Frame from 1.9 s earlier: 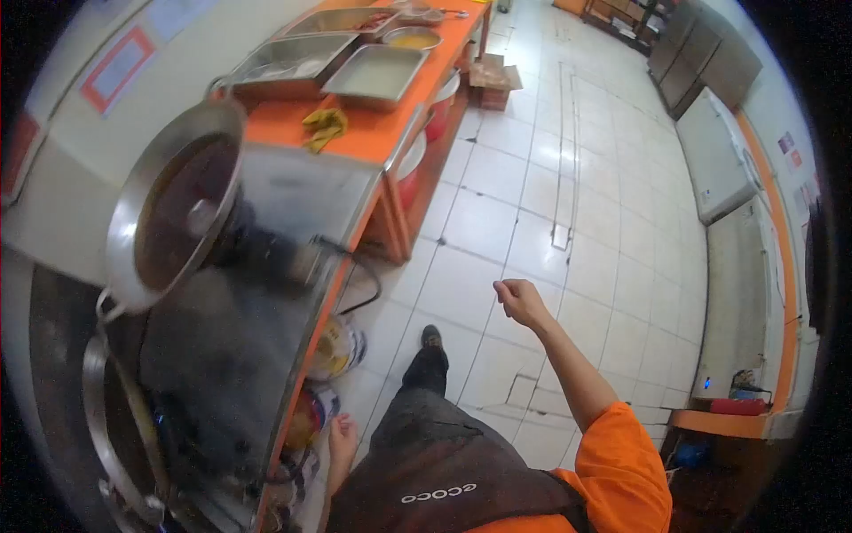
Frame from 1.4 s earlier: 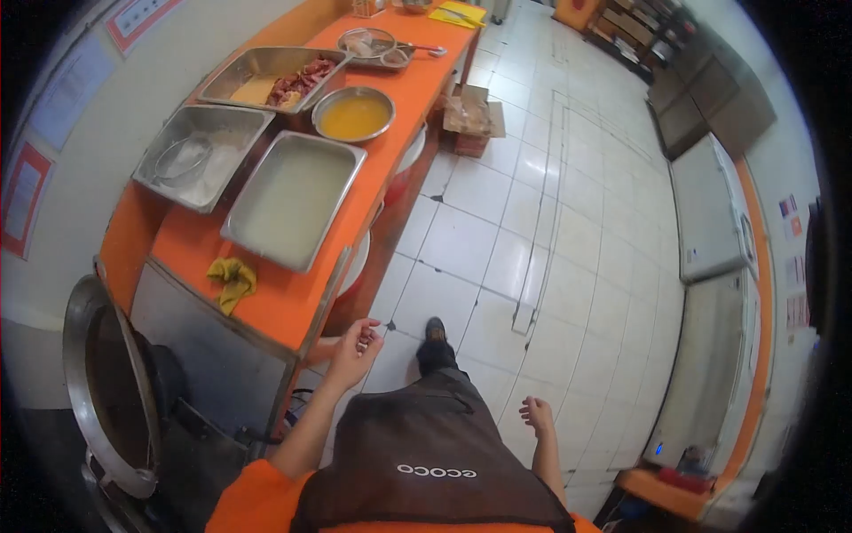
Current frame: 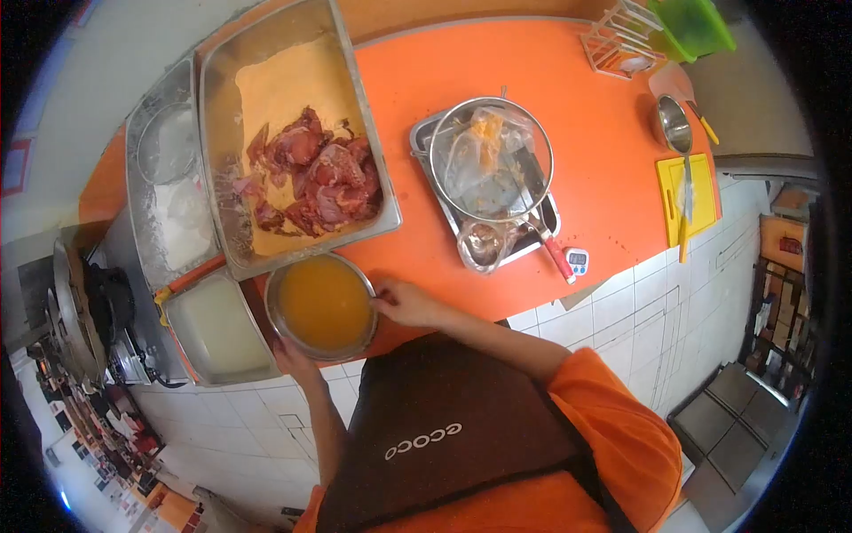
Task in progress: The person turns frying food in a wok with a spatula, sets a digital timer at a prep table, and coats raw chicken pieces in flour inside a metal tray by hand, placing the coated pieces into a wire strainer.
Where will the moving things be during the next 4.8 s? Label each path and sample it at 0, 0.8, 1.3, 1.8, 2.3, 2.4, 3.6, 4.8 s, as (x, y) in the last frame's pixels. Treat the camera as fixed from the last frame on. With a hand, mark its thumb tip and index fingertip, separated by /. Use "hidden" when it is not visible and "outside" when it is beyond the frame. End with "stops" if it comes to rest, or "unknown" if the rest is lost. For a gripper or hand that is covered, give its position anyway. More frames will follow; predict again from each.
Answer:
round steel bowl of yellow liquid: (322, 305) (392, 312) (455, 295) (484, 259) (484, 255) (484, 255) (484, 255) hidden
large steel tray of flour and chicken: (296, 137) (296, 137) (296, 137) (296, 137) (294, 151) (295, 149) (295, 313) hidden
small shallow steel tray: (485, 189) (485, 189) (505, 187) (547, 159) (547, 159) (547, 159) (547, 159) hidden
wire strainer with red handle: (490, 159) (490, 159) (508, 148) (551, 127) (551, 127) (551, 127) (551, 127) hidden
clear plastic cup: (483, 244) (483, 244) (500, 227) (537, 201) (537, 201) (537, 201) hidden hidden
raw chicken pieces: (314, 177) (314, 177) (314, 177) (314, 177) (316, 178) (316, 179) (308, 354) hidden
left hand: (284, 337)/(281, 330) (361, 314)/(338, 296) (464, 190)/(454, 200) (498, 181)/(484, 164) (295, 239)/(301, 232) (296, 241)/(302, 235) (347, 427)/(352, 407) (252, 468)/(256, 470)
right hand: (376, 301)/(372, 289) (440, 321)/(431, 309) (492, 314)/(485, 299) (522, 286)/(516, 277) (541, 295)/(532, 297) (546, 301)/(536, 304) (332, 410)/(333, 406) (135, 442)/(142, 443)

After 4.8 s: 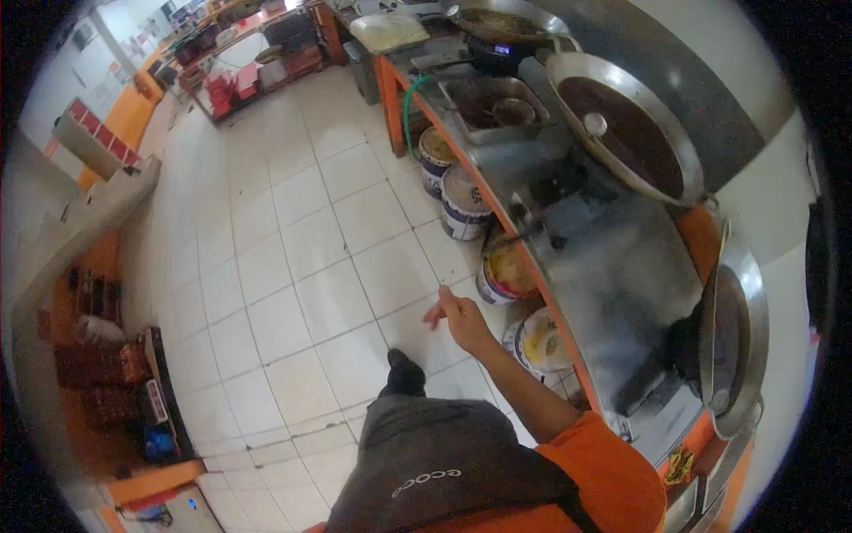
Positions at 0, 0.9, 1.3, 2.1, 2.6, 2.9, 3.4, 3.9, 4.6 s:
slotted metal spatula: (490, 123) (469, 72) (486, 36) (507, 18) (494, 5) outside outside (499, 7) (509, 19)
battered frying chicken: hidden (492, 23) (492, 23) (492, 23) (480, 12) (469, 2) (466, 4) (486, 22) (498, 33)
left hand: (356, 477)/(351, 479) (303, 190)/(303, 190) (309, 136)/(310, 138) (312, 138)/(311, 141) (316, 137)/(315, 140) (319, 133)/(320, 136) (322, 132)/(323, 134) (319, 132)/(319, 135) (295, 140)/(295, 141)
right hand: (439, 295)/(432, 315) (448, 93)/(443, 97) (442, 60)/(441, 63) (507, 8)/(505, 13) outside outside outside (496, 0)/(502, 4) (510, 11)/(509, 16)

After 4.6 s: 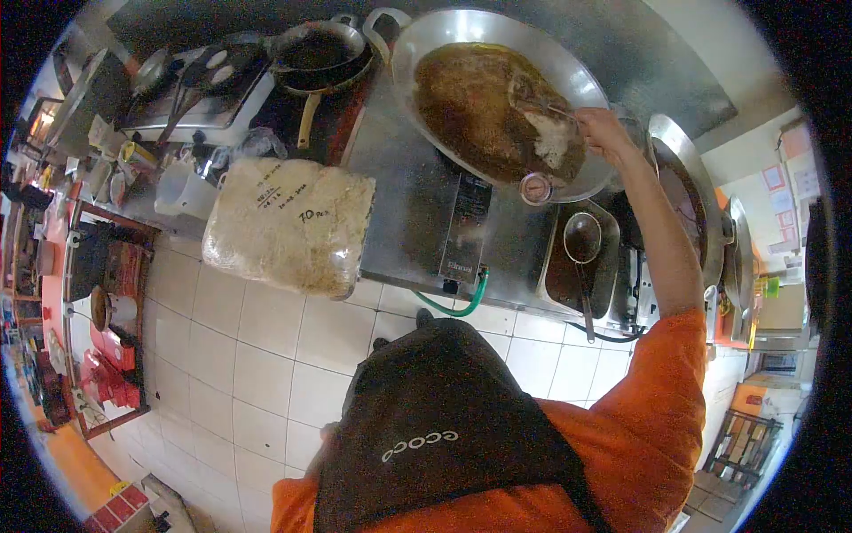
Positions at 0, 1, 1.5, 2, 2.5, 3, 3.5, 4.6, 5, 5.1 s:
slotted metal spatula: (546, 107) (544, 108) (549, 99) (642, 233) (587, 281) (590, 284) hidden hidden hidden hidden
left hand: (340, 427)/(334, 423) (346, 399)/(338, 396) (341, 391)/(335, 387) (431, 314)/(430, 302) (438, 280)/(452, 287) (438, 277)/(450, 285) (431, 376)/(430, 370) unknown
right hand: (577, 113)/(572, 120) (566, 118)/(567, 112) (597, 149)/(600, 136) (662, 309)/(656, 303) (586, 310)/(581, 309) (587, 377)/(572, 372) (630, 452)/(627, 453) (699, 408)/(696, 412) (742, 351)/(745, 350) (743, 346)/(746, 345)

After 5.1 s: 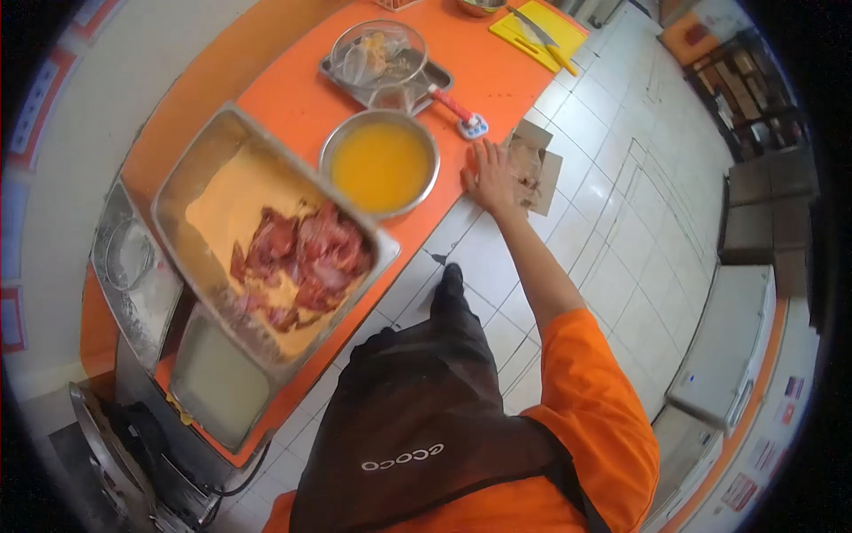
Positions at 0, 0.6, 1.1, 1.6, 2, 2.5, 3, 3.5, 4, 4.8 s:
right hand: (467, 170)/(479, 144) (479, 102)/(479, 84) (472, 111)/(466, 87) (476, 111)/(466, 90) (475, 111)/(466, 90) (483, 100)/(478, 83) (451, 79)/(452, 81) (224, 193)/(223, 184) (338, 52)/(345, 53) (223, 123)/(222, 134)

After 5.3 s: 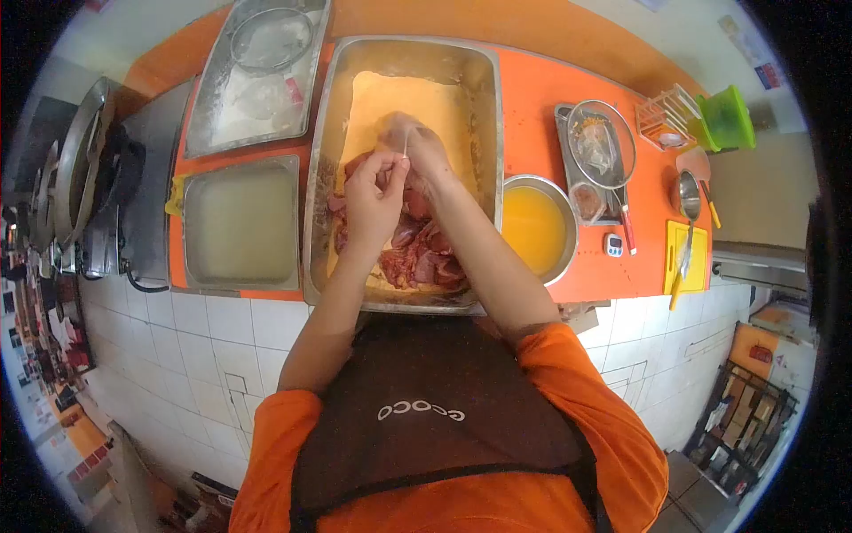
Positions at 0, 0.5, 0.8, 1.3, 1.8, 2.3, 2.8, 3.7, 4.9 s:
left hand: (405, 162)/(401, 162) (412, 164)/(410, 163) (443, 183)/(439, 178) (627, 133)/(637, 124) (606, 103)/(599, 98) (389, 98)/(394, 96) (368, 151)/(378, 137) (393, 147)/(403, 129) (429, 161)/(425, 149)
right hand: (409, 111)/(385, 122) (403, 76)/(371, 92) (420, 80)/(398, 93) (635, 190)/(617, 179) (633, 215)/(617, 201) (560, 152)/(531, 143) (440, 148)/(432, 133) (408, 169)/(408, 156) (446, 138)/(438, 140)

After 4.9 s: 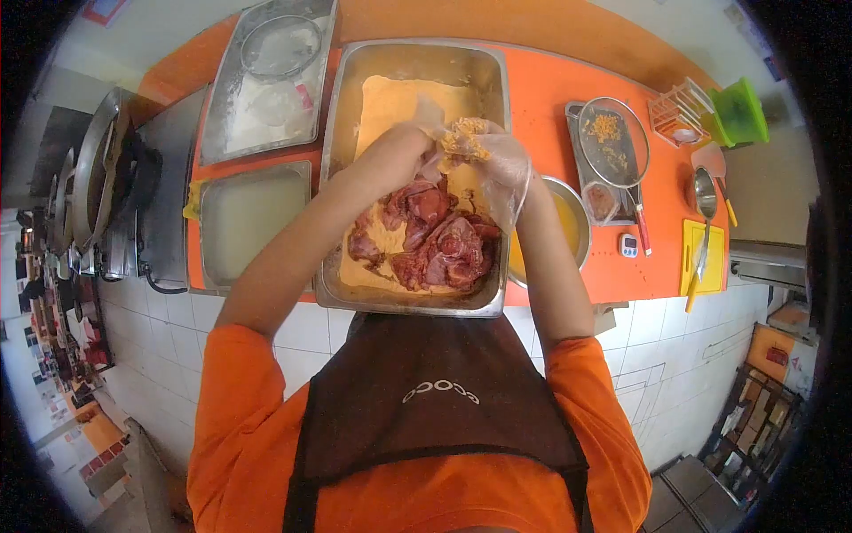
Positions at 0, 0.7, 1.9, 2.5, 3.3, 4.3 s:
left hand: (435, 165)/(431, 153) (392, 133)/(420, 123) (418, 114)/(417, 99) (397, 100)/(392, 103) (396, 175)/(393, 163) (413, 166)/(415, 165)
right hand: (449, 142)/(442, 144) (432, 174)/(432, 154) (416, 187)/(415, 170) (444, 118)/(441, 109) (413, 164)/(413, 155) (411, 169)/(415, 168)

